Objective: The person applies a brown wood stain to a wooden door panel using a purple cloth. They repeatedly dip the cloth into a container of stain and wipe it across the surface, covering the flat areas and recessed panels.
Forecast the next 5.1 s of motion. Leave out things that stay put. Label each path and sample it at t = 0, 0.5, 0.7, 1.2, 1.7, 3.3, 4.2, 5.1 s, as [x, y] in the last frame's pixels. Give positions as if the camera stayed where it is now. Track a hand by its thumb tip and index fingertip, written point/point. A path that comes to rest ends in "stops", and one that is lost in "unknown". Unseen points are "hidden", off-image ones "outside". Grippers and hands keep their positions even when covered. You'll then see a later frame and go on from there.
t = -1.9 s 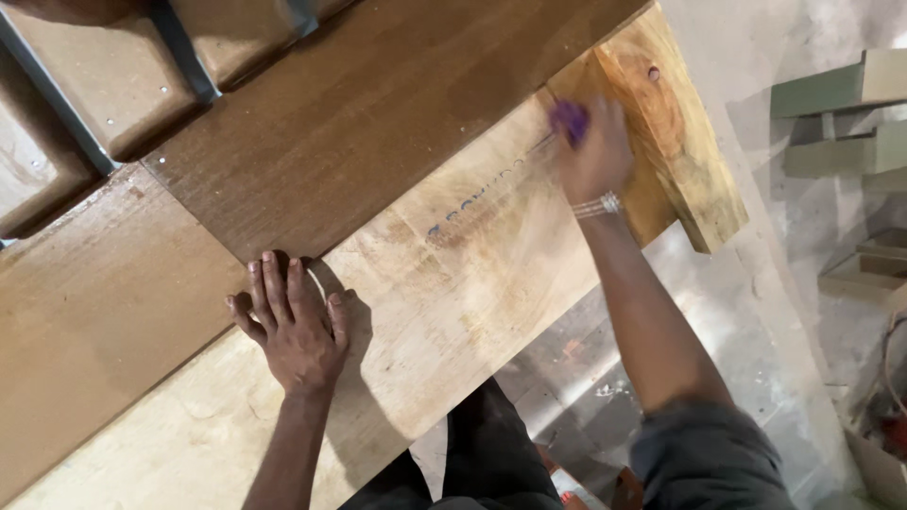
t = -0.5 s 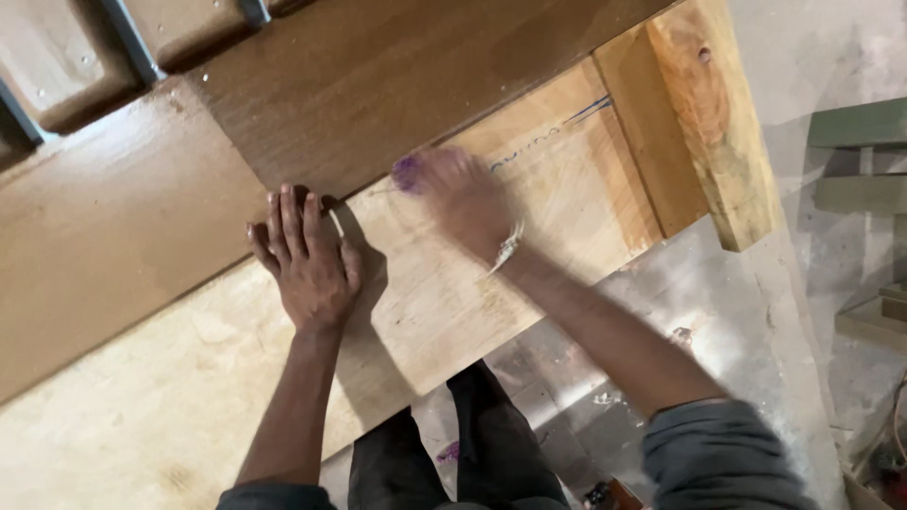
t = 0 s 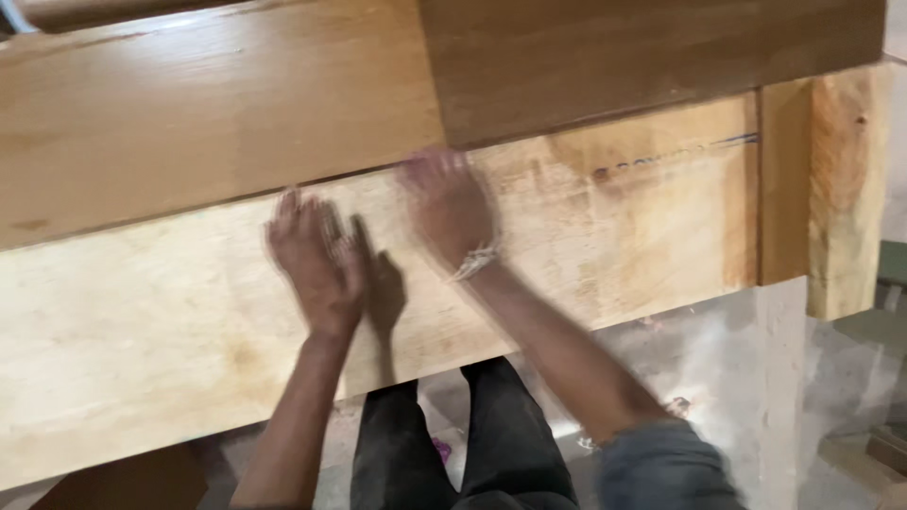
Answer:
purple cloth: [422, 167] [507, 153] [326, 196] [156, 233] hidden [766, 77] [599, 67] [650, 287]
left hand: [345, 230]/[309, 196] [117, 296]/[67, 270] [70, 304]/[14, 280] outside outside [205, 274]/[149, 250] [189, 285]/[134, 277] [421, 311]/[390, 270]
right hand: [406, 186]/[401, 165] [493, 154]/[487, 146] [328, 200]/[318, 192] [162, 236]/[145, 231] outside [749, 106]/[756, 68] [604, 105]/[585, 54] [658, 306]/[649, 276]

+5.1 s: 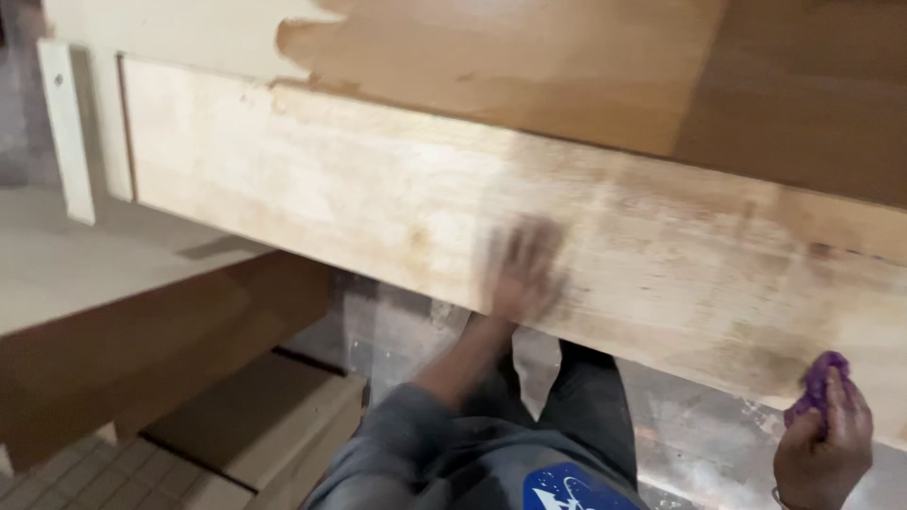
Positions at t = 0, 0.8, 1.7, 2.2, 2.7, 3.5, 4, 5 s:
purple cloth: [819, 388] [551, 274] [419, 214] [334, 188] [349, 160] [362, 122] outside outside
left hand: [568, 282]/[563, 235] [245, 217]/[206, 209] [432, 264]/[437, 214] [219, 195]/[183, 184] [247, 154]/[234, 116] [274, 174]/[270, 150] [500, 78]/[498, 54] outside
right hand: [816, 410]/[825, 377] [563, 290]/[558, 266] [425, 226]/[419, 201] [337, 195]/[339, 169] [350, 160]/[355, 134] [355, 125]/[375, 101] outside outside

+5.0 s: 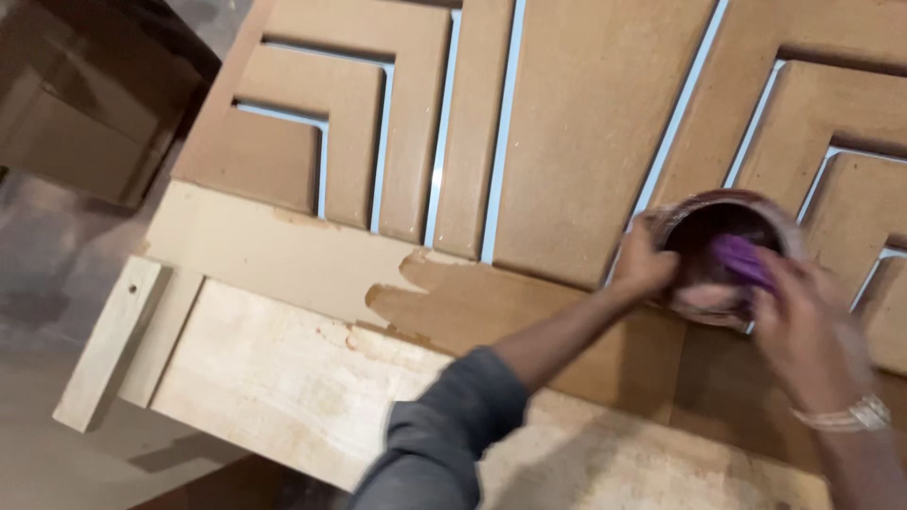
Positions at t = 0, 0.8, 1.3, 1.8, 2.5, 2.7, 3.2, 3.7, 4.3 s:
purple cloth: [741, 261] [378, 174] [393, 144] [340, 232] [361, 238] [360, 233] [392, 243] [422, 250] [426, 254]
brown stain can: [723, 258] [375, 157] [388, 129] [361, 179] stops
left hand: [665, 253]/[652, 215] [362, 170]/[343, 143] [367, 137]/[349, 116] [287, 207]/[292, 195] [299, 247]/[293, 225] [299, 247]/[293, 224] [299, 246]/[293, 222] [300, 247]/[294, 224] [334, 264]/[336, 239]
right hand: [751, 294]/[754, 257] [384, 173]/[373, 154] [404, 155]/[400, 131] [346, 252]/[340, 223] [361, 252]/[360, 229] [366, 250]/[365, 229] [390, 250]/[394, 234] [414, 253]/[420, 241] [428, 263]/[433, 248]

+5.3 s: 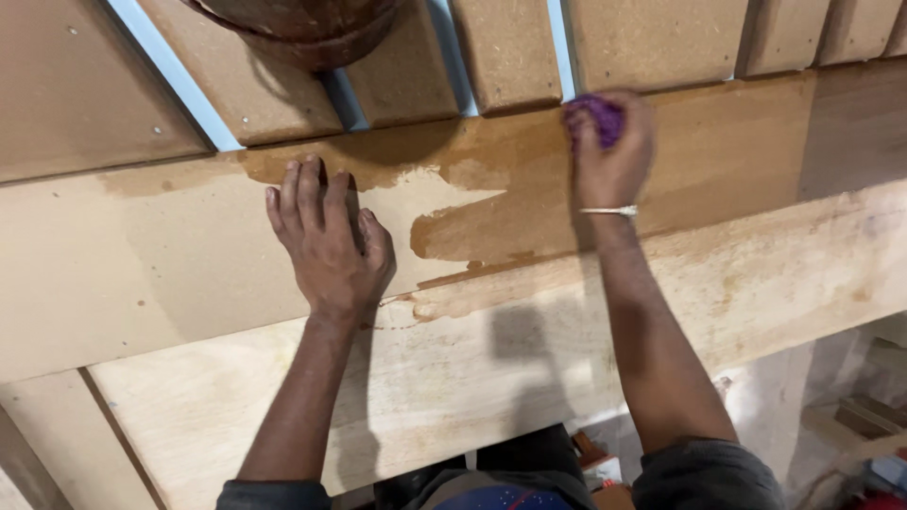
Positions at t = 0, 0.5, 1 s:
purple cloth: [597, 120] [410, 145] [316, 165]
left hand: [363, 214]/[340, 173] [344, 217]/[311, 167] [264, 269]/[229, 237]
right hand: [574, 119]/[592, 98] [442, 174]/[415, 149] [345, 200]/[296, 172]

